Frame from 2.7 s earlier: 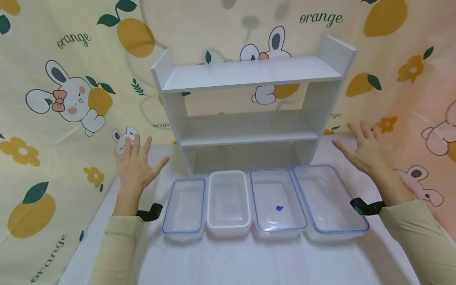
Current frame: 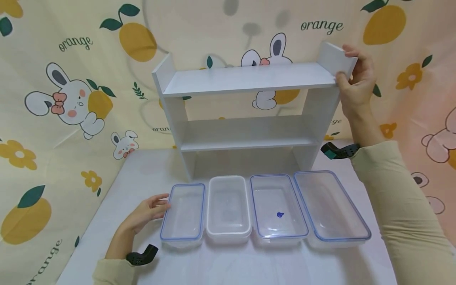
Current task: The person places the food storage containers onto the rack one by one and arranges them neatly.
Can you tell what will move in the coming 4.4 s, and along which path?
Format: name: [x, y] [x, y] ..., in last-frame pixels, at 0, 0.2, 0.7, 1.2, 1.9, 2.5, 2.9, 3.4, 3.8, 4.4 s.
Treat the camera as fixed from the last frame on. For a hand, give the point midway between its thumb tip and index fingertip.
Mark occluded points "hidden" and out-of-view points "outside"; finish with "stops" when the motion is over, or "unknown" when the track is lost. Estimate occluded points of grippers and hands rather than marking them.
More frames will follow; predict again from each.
small clear container with blue-rimmed lid: [183, 215] [183, 215] [183, 215] [183, 214] [182, 205] [180, 196] [185, 191] [192, 181] [197, 173] [207, 160]
left hand: [174, 200] [175, 204] [176, 209] [177, 209] [173, 199] [169, 190] [173, 184] [179, 176] [183, 167] [190, 156]

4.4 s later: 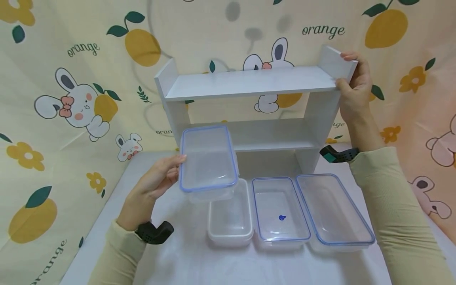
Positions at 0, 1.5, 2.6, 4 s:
small clear container with blue-rimmed lid: [209, 162] [231, 128] [228, 97] [223, 76]
left hand: [192, 158] [208, 118] [202, 88] [197, 71]

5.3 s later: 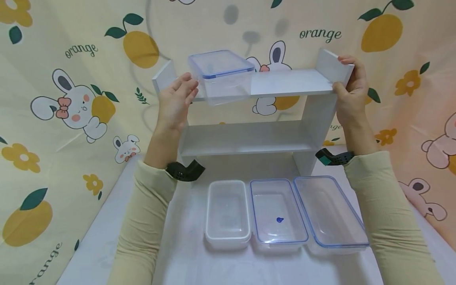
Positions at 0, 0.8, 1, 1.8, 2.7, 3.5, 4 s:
small clear container with blue-rimmed lid: [222, 75] [237, 73] [243, 71] [275, 69] [279, 68] stops
left hand: [198, 77] [223, 86] [229, 86] [258, 94] [261, 94] [248, 108] [239, 131]

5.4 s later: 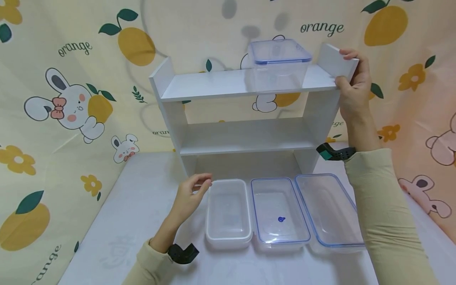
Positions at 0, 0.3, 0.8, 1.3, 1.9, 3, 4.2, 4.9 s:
clear container with white-rimmed lid: [229, 212] [229, 212] [229, 212] [229, 212] [229, 212] [227, 211] [222, 200] [219, 192]
left hand: [216, 179] [213, 182] [211, 191] [215, 203] [216, 210] [216, 211] [211, 199] [206, 191]

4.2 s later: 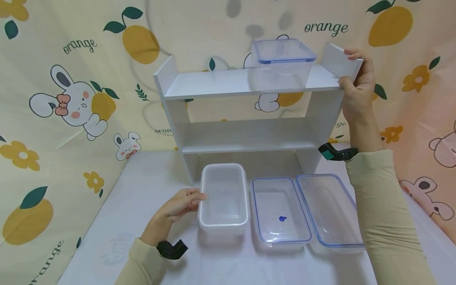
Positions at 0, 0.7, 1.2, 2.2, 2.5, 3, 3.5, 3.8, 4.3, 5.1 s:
clear container with white-rimmed lid: [224, 199] [221, 191] [222, 188] [221, 174] [221, 170] [220, 162] [219, 153] [218, 147] [215, 138] [215, 125]
left hand: [213, 198] [208, 189] [207, 185] [203, 171] [203, 166] [201, 157] [199, 148] [197, 141] [192, 130] [189, 113]

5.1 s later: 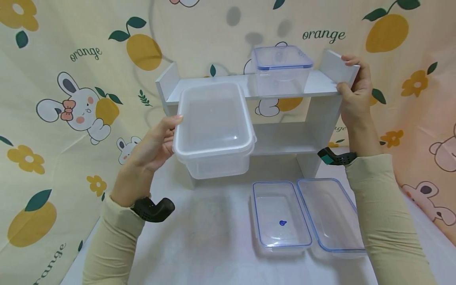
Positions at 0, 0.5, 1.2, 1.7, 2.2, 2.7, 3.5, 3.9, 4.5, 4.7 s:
clear container with white-rimmed lid: [215, 129] [215, 121] [217, 109] [220, 102] [217, 97] [216, 91] [216, 87] [215, 84] [214, 80] [214, 78]
left hand: [190, 118] [189, 108] [190, 97] [194, 89] [191, 84] [190, 78] [187, 73] stops

